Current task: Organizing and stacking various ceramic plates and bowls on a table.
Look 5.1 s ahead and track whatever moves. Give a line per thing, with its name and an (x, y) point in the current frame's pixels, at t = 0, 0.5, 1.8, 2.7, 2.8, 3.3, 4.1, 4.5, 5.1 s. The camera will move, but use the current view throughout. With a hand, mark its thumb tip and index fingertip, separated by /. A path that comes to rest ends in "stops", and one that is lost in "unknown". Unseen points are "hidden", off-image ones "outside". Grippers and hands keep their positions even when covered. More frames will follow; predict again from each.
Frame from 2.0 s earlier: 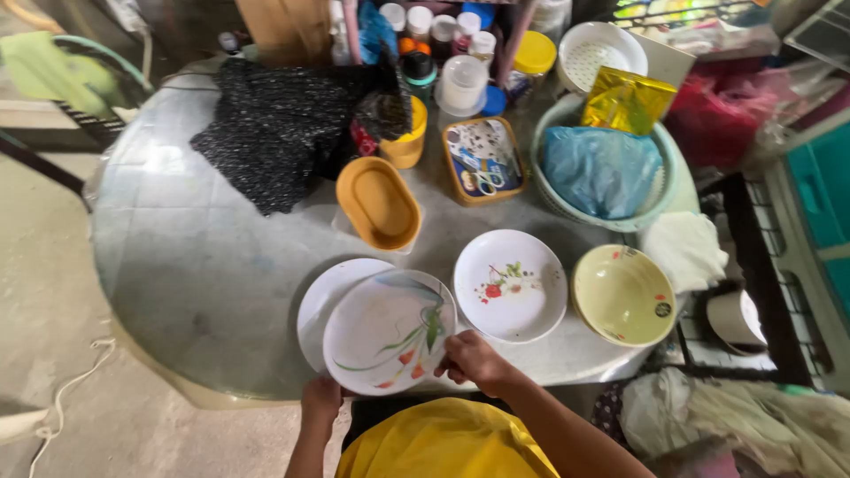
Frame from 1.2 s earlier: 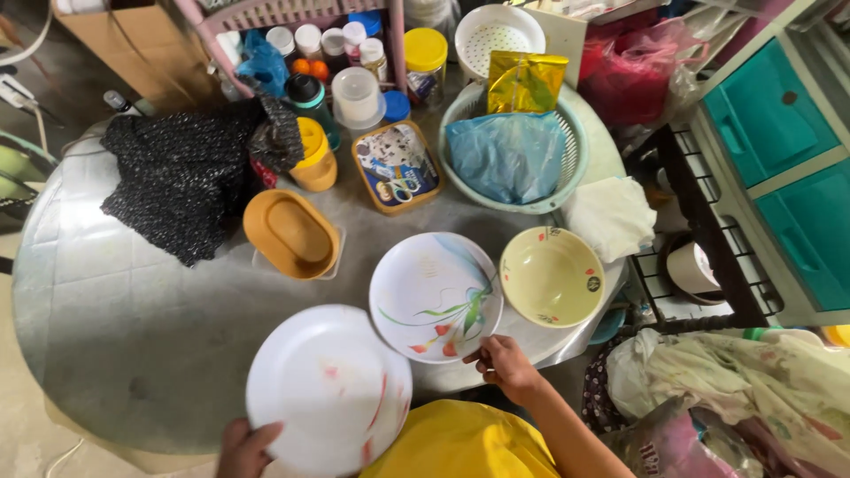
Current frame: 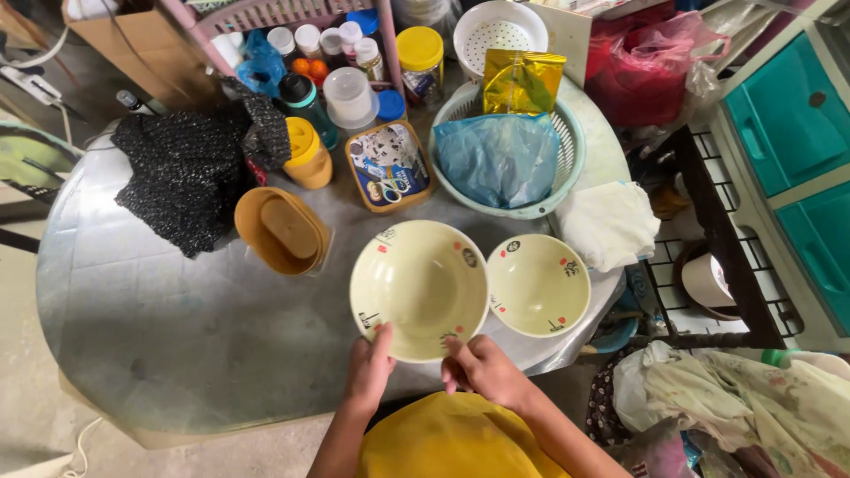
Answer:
white plate with tulip design: (413, 352) (413, 352) (413, 352) (413, 352) (413, 352) (413, 352) (413, 352) (413, 352) (384, 330)
white plate with red markings: (415, 286) (423, 284) (423, 284) (423, 284) (423, 284) (423, 284) (423, 284) (416, 276) (406, 260)
pale green bowl: (418, 289) (270, 349) (212, 377) (212, 377) (212, 377) (212, 377) hidden hidden hidden
pale green bowl: (538, 284) (536, 281) (258, 349) (249, 361) (245, 366) (226, 400) (254, 357) stops
left hand: (392, 325)/(400, 341) (275, 391)/(280, 402) (229, 435)/(244, 468) (242, 413)/(258, 430) (230, 415)/(246, 430) (187, 417)/(188, 450) (206, 347)/(193, 359) (371, 342)/(369, 365) (373, 334)/(385, 347)
right hand: (451, 337)/(450, 378) (542, 325)/(527, 328) (301, 386)/(293, 411) (282, 396)/(290, 411) (292, 378)/(302, 370) (261, 422)/(273, 432) (417, 345)/(404, 364) (439, 324)/(427, 345) (429, 301)/(419, 318)

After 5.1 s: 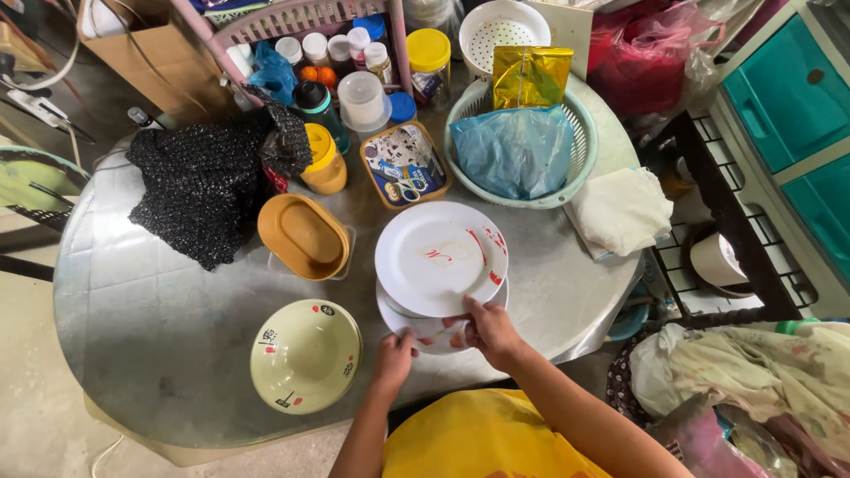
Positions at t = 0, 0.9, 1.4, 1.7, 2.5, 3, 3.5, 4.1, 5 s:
white plate with tulip design: (436, 327) (593, 297) (609, 303) (603, 278) (603, 278) hidden hidden hidden hidden
white plate with red markings: (441, 259) (626, 317) (519, 283) hidden hidden hidden hidden hidden hidden
white plate with strawberry design: hidden (444, 295) (444, 295) (450, 295) (587, 313) hidden hidden hidden hidden
white plate with strawberry design: hidden hidden hidden hidden (453, 295) (572, 305) (582, 301) (582, 301) hidden
white plate with strawberry design: hidden hidden hidden hidden hidden (451, 296) (451, 296) (484, 305) (624, 314)
white plate with strawberry design: hidden hidden hidden hidden hidden hidden hidden (416, 289) (560, 293)
left hand: (414, 334)/(426, 346) (504, 330)/(507, 353) (530, 343)/(524, 368) (485, 375)/(485, 396) (415, 335)/(413, 353) (525, 323)/(518, 337) (493, 344)/(488, 361) (418, 327)/(421, 352) (509, 307)/(504, 334)
right hand: (471, 297)/(463, 314) (561, 380)/(553, 392) (543, 358)/(543, 370) (490, 318)/(498, 341) (614, 361)/(599, 378) (608, 373)/(597, 389) (512, 321)/(513, 340) (525, 331)/(524, 361) (617, 358)/(600, 381)

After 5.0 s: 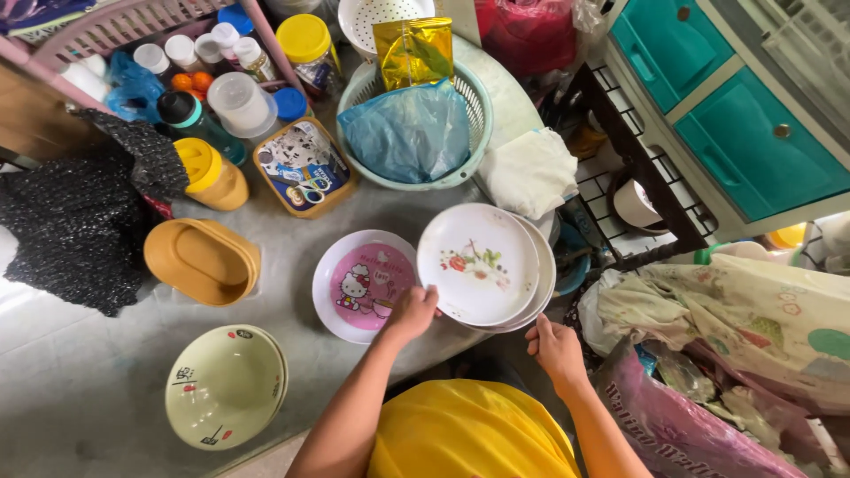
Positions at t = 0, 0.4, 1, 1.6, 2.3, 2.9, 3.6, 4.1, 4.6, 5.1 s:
pale green bowl: hidden hidden hidden hidden hidden hidden (228, 380) (326, 316) (356, 266) (324, 283)
pale green bowl: (226, 388) (226, 388) (226, 388) (226, 388) (226, 388) (208, 392) (287, 322) (358, 255) hidden hidden
white plate with strawberry design: (477, 264) (496, 271) stops
pink Hello Kitty plate: (368, 285) (368, 285) (373, 285) (493, 268) hidden hidden hidden hidden hidden (488, 260)
scalloped pink floral plate: hidden hidden hidden (364, 260) (490, 267) (496, 265) (496, 265) (496, 265) (496, 265) (389, 283)
left hand: (435, 286)/(435, 313) (452, 318)/(446, 340) (344, 346)/(360, 363) (345, 315)/(355, 334) (454, 317)/(451, 333) (259, 445)/(286, 440) (220, 420)/(246, 437) (295, 352)/(316, 364) (338, 297)/(358, 324) (360, 331)/(370, 349)
right hand: (541, 316)/(529, 341) (473, 321)/(473, 338) (417, 308)/(417, 329) (530, 312)/(522, 332) (507, 307)/(505, 329) (301, 390)/(283, 377) (357, 332)/(365, 357) (392, 295)/(392, 319) (486, 309)/(468, 319) (417, 342)/(422, 368)

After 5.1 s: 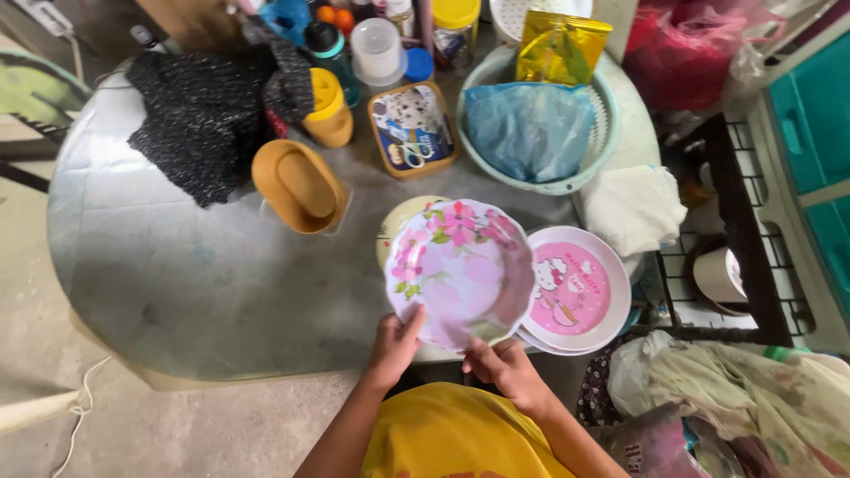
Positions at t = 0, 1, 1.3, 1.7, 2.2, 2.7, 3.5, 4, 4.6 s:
white plate with strawberry design: hidden hidden hidden hidden hidden hidden (559, 296) (366, 280) (246, 299)
white plate with strawberry design: hidden hidden (566, 302) (566, 302) (566, 302) (553, 296) (320, 324) (271, 311) hidden
pink Hello Kitty plate: (574, 288) (515, 284) (278, 298) (251, 308) (257, 285) (257, 285) (257, 285) (257, 285) hidden
scalloped pink floral plate: (460, 274) (285, 300) (285, 300) hidden hidden hidden hidden hidden hidden
left hand: (421, 310)/(423, 331) (296, 353)/(313, 364) (294, 372)/(310, 379) (276, 401)/(292, 408) (448, 336)/(439, 346) (506, 313)/(499, 340) (286, 379)/(296, 403) (267, 358)/(288, 372) (263, 406)/(279, 420)
right hand: (474, 342)/(468, 368) (505, 323)/(489, 328) (349, 328)/(350, 356) (308, 330)/(313, 355) (438, 355)/(430, 366) (584, 372)/(559, 379) (599, 345)/(591, 358) (446, 318)/(446, 341) (314, 320)/(317, 342)

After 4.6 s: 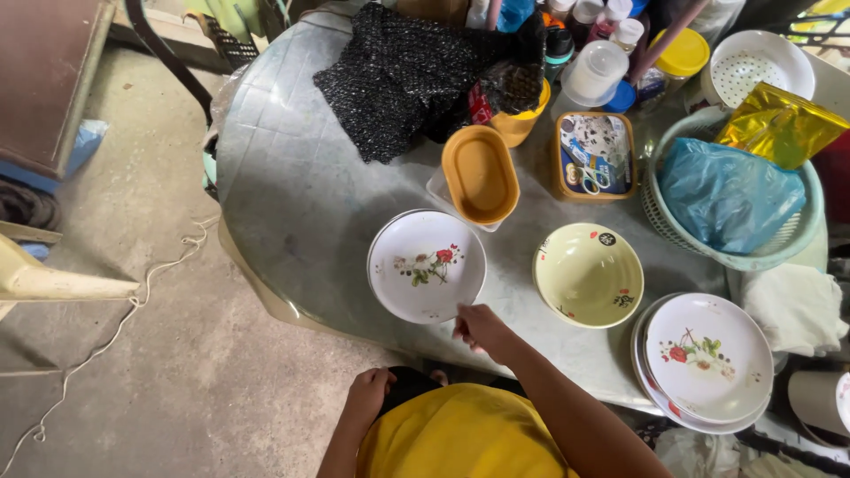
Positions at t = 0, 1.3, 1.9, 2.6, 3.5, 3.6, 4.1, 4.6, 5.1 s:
white plate with tulip design: hidden hidden (701, 363) (701, 363) (701, 363) (701, 363) (701, 363) (701, 363) (718, 363)
white plate with strawberry design: hidden hidden (690, 329) (604, 295) (401, 235) (403, 226) hidden hidden hidden
white plate with strawberry design: (707, 358) (728, 344) outside outside (440, 297) (425, 286) (407, 264) (428, 263) (428, 263)
white plate with strawberry design: (426, 267) (458, 266) (458, 266) (458, 266) hidden hidden hidden hidden hidden
left hand: (385, 368)/(393, 386) (659, 363)/(639, 373) (670, 348)/(639, 362) (546, 312)/(546, 331) (375, 300)/(372, 329) (367, 303)/(365, 333) (346, 342)/(354, 367) (465, 348)/(450, 366) (594, 364)/(570, 379)
right hand: (461, 304)/(458, 326) (654, 375)/(642, 378) (782, 463)/(761, 466) (816, 454)/(795, 458) (476, 332)/(469, 358) (461, 324)/(455, 345) (457, 295)/(454, 317) (639, 392)/(608, 385) (664, 401)/(640, 403)

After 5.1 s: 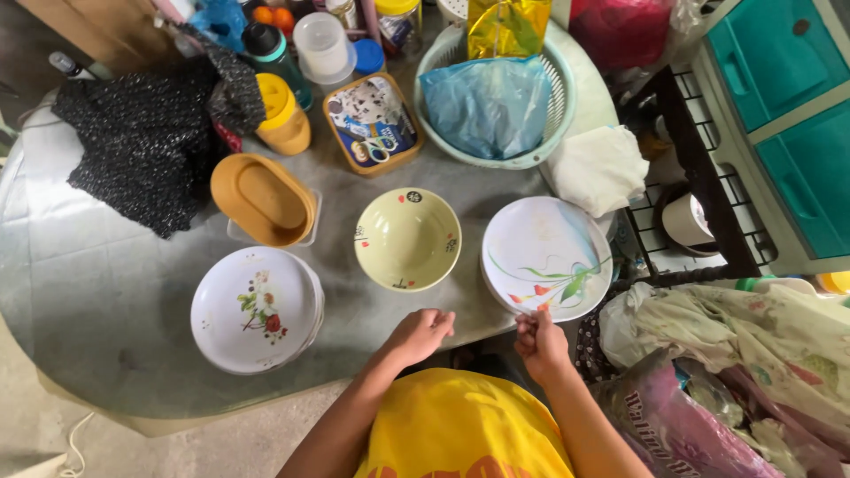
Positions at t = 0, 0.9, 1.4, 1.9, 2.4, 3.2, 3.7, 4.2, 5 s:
white plate with tulip design: (546, 258) (305, 251) (202, 334) (82, 343) (82, 343) hidden hidden hidden hidden
white plate with red markings: hidden (548, 252) (488, 223) (271, 326) (255, 312) stops
pale green bowl: (408, 239) (408, 239) (408, 239) (408, 239) (408, 239) (488, 221) (530, 224) hidden hidden
pale green bowl: hidden hidden hidden hidden hidden (397, 234) (440, 221) (527, 222) (504, 231)
left hand: (452, 313)/(444, 335) (291, 317)/(305, 339) (253, 377)/(268, 383) (233, 408)/(283, 417) (239, 406)/(242, 434) (399, 267)/(408, 287) (412, 264)/(424, 280) (485, 246)/(488, 270) (328, 419)/(307, 390)
right hand: (541, 306)/(523, 319) (566, 297)/(556, 310) (522, 280)/(513, 302) (317, 317)/(320, 334) (397, 286)/(381, 302) (509, 267)/(496, 289) (539, 263)/(525, 281) (546, 315)/(536, 323) (335, 323)/(340, 304)

